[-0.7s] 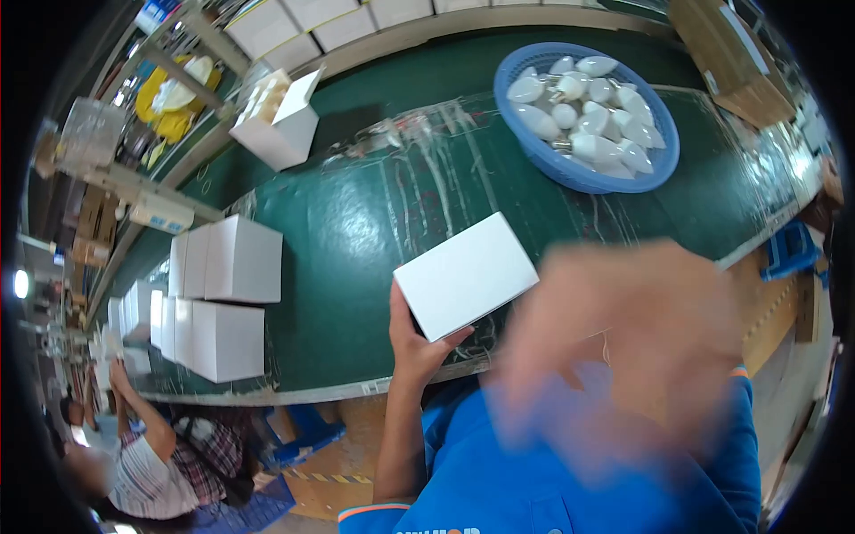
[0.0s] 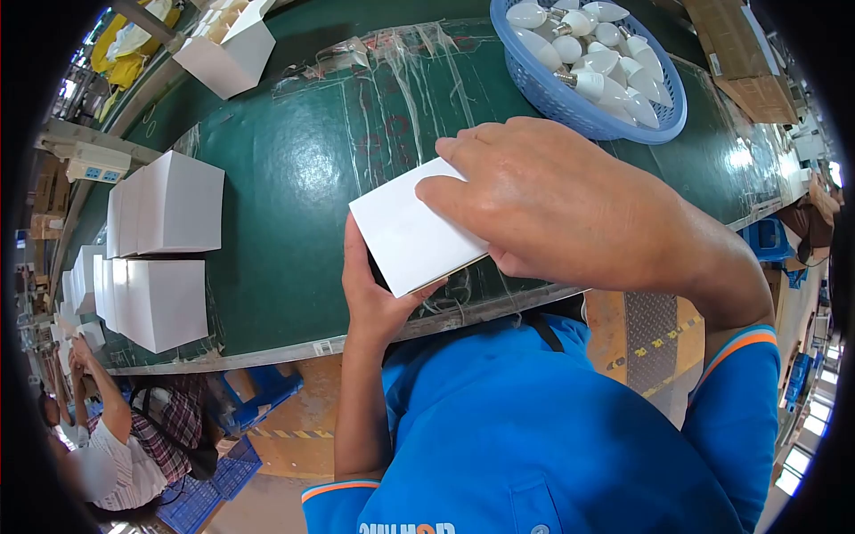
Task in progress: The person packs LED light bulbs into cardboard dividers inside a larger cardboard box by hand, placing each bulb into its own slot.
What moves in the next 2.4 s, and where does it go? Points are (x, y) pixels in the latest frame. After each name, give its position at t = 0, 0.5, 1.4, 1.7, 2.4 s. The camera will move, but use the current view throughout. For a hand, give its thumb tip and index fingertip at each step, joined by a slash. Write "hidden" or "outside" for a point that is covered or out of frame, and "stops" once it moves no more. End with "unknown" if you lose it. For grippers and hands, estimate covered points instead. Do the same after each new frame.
white cardboard box with hinged lid: (427, 227) (421, 227) (445, 219) (454, 208) (453, 226)
left hand: (448, 278)/(359, 203) (451, 274)/(359, 200) (439, 299)/(355, 193) (360, 233)/(311, 182) (408, 269)/(424, 246)
right hand: (508, 235)/(467, 201) (482, 236)/(436, 195) (519, 240)/(444, 165) (486, 165)/(454, 134) (552, 262)/(579, 236)

